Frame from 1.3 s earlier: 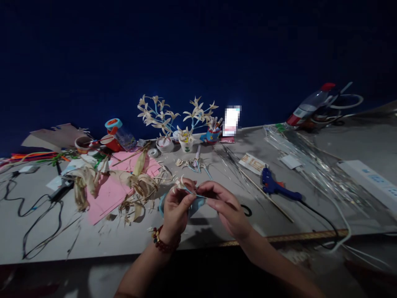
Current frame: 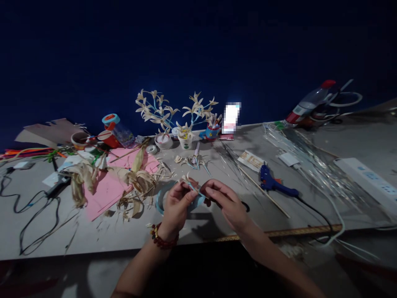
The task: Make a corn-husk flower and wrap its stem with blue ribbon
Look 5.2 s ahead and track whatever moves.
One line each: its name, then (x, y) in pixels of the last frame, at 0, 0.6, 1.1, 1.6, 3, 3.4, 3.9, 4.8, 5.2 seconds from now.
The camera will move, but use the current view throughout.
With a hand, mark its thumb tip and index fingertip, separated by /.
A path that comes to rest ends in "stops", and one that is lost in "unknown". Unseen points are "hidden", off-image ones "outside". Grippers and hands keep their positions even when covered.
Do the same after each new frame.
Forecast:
corn-husk flower with blue-wrapped stem: (190, 182) (190, 182) (200, 185) (211, 197) (214, 207) stops
black-handled scissors: (244, 206) (244, 206) (244, 206) (244, 206) (247, 218) (259, 244) (232, 244) (226, 238) (226, 242)
left hand: (196, 191)/(193, 192) (195, 189)/(192, 190) (205, 195)/(201, 195) (215, 209)/(211, 204) (212, 220)/(211, 223) (215, 219)/(212, 222) (215, 222)/(213, 225) stops
right hand: (206, 188)/(205, 193) (211, 191)/(207, 194) (213, 194)/(211, 198) (218, 207)/(219, 211) (260, 226)/(260, 225) (268, 254)/(267, 260) (231, 255)/(239, 260) (227, 250)/(238, 258) (226, 258)/(240, 262)

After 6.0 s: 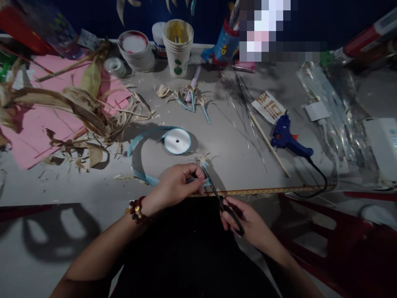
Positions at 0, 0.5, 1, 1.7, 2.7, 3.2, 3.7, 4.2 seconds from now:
light blue ribbon: (131, 151) (131, 150) (131, 150) (131, 151) (130, 150) (130, 150) (123, 147) (122, 151)
black-handled scissors: (222, 204) (222, 206) (221, 206) (221, 204) (218, 201) (216, 197) (241, 167) (232, 166)
left hand: (206, 181)/(204, 184) (207, 180)/(203, 181) (207, 182)/(205, 185) (206, 181)/(204, 185) (205, 184)/(204, 187) (202, 185)/(203, 188) (179, 164)/(178, 166) (170, 170)/(176, 169)
right hand: (216, 210)/(225, 213) (214, 212)/(230, 215) (217, 210)/(221, 211) (215, 209)/(227, 213) (213, 206)/(222, 207) (211, 204)/(224, 208) (241, 176)/(253, 171) (236, 177)/(239, 174)

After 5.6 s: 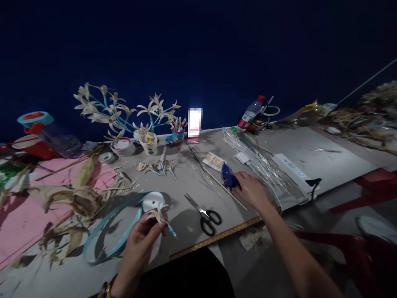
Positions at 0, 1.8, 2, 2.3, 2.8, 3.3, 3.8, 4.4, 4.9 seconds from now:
corn-husk flower with blue-wrapped stem: (159, 217) (144, 231) (144, 232) (144, 232) (143, 234) (142, 235) (138, 237) (133, 241) (129, 241)
blue hot glue gun: (229, 178) hidden (205, 248) (204, 250) (205, 252) (207, 255) (206, 256) (212, 254) (210, 249)
left hand: (163, 220)/(163, 221) (144, 235)/(149, 230) (144, 235)/(150, 229) (144, 234)/(150, 231) (144, 237)/(149, 232) (144, 237)/(147, 234) (141, 242)/(145, 232) (138, 240)/(140, 237) (136, 240)/(140, 239)

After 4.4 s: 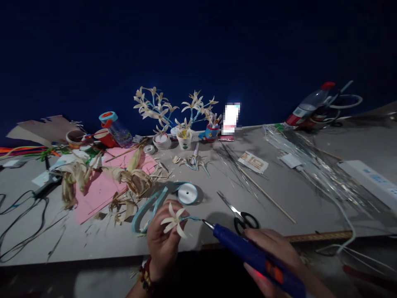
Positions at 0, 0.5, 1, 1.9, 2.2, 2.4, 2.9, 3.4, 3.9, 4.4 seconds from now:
corn-husk flower with blue-wrapped stem: (177, 220) (174, 219) (174, 220) (165, 210) (148, 208) (157, 211) (167, 211) (169, 204) (174, 200) (176, 207)
blue hot glue gun: (253, 257) (250, 251) (249, 255) (272, 173) stops
thin wooden stick: (267, 195) (267, 195) (267, 195) (267, 195) (267, 195) (267, 195) (252, 183) (260, 185) (220, 222) (216, 223)
left hand: (182, 221)/(182, 218) (181, 220)/(183, 220) (180, 218)/(183, 219) (174, 211)/(167, 208) (160, 208)/(154, 206) (164, 213)/(158, 211) (171, 214)/(168, 209) (175, 208)/(172, 205) (180, 202)/(177, 203) (180, 210)/(177, 211)
right hand: (246, 257)/(249, 256) (246, 259)/(240, 245) (244, 258)/(243, 253) (281, 180)/(276, 170) unknown

